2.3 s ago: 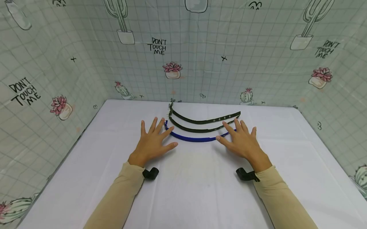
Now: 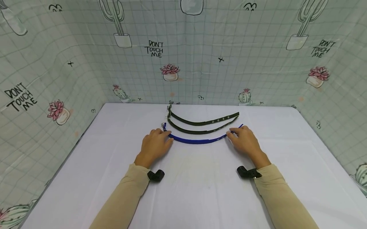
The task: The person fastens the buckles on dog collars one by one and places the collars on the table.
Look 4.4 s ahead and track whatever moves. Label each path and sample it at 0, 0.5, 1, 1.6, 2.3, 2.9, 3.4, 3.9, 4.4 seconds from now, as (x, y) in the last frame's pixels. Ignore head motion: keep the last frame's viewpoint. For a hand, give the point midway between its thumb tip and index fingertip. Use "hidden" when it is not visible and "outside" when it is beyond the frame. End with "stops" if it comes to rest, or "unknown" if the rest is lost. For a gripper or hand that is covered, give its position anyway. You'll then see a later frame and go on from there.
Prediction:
blue dog collar: (198, 142) (198, 146) (195, 146) (196, 147) (196, 150) (196, 152) (203, 160) (204, 165) (202, 166)
left hand: (174, 135) (171, 137) (168, 136) (165, 137) (162, 130) (162, 125) (171, 128) stops
right hand: (230, 131) (230, 133) (229, 137) (231, 136) (236, 131) (237, 127) (249, 118) (238, 120) (228, 122)

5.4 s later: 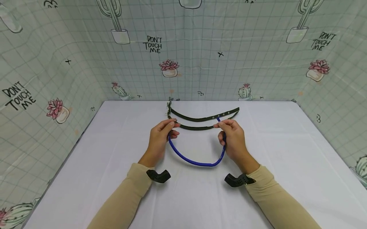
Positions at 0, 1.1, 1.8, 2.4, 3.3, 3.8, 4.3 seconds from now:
blue dog collar: (200, 164) (200, 169) (199, 170) (199, 172) (202, 170) (201, 167) (199, 162)
left hand: (177, 121) (194, 127) (194, 128) (196, 130) (196, 133) (191, 128) (185, 124)
right hand: (220, 123) (204, 132) (202, 135) (201, 135) (196, 137) (197, 136) (200, 135)

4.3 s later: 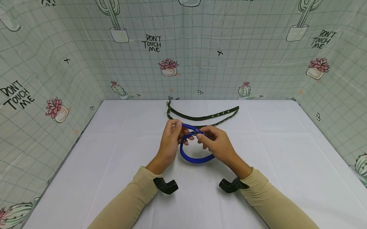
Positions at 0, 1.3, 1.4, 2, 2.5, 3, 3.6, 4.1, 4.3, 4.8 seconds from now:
blue dog collar: (198, 161) (198, 162) (198, 162) (201, 168) (203, 169) (202, 169) (200, 165) stops
left hand: (184, 123) (201, 136) (201, 137) (200, 134) (202, 135) (202, 135) (198, 133) (197, 134) (194, 131) (187, 126)
right hand: (199, 134) (201, 130) (201, 131) (205, 129) (207, 129) (209, 131) (201, 133) stops

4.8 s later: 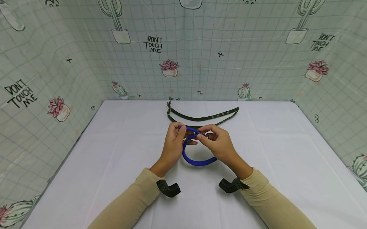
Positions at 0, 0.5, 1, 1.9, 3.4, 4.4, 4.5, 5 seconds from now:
blue dog collar: (200, 163) (201, 163) (201, 161) (201, 161) (197, 150) stops
left hand: (187, 126) (184, 124) (191, 127) (199, 134) (195, 133) (197, 137) stops

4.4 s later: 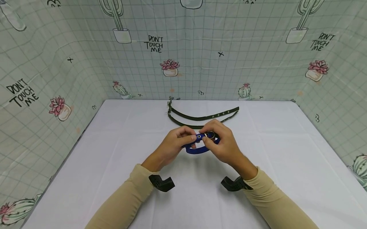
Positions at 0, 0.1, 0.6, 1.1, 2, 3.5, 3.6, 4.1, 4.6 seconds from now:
blue dog collar: (199, 151) (197, 151) (197, 151) (198, 152) (197, 158) (191, 161) stops

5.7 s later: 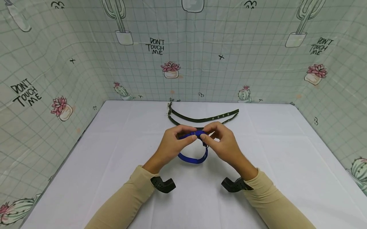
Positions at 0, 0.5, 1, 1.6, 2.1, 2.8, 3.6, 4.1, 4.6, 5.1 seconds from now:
blue dog collar: (191, 160) (190, 159) (190, 158) (187, 157) (184, 156) (181, 151) (176, 150) (167, 145) (167, 146) (165, 149)
left hand: (197, 133) (196, 132) (195, 131) (190, 126) (183, 122) (176, 126) (169, 129) (160, 128) (159, 130) (157, 133)
right hand: (204, 134) (203, 134) (201, 135) (200, 132) (202, 136) (201, 135) (193, 137) (183, 135) stops

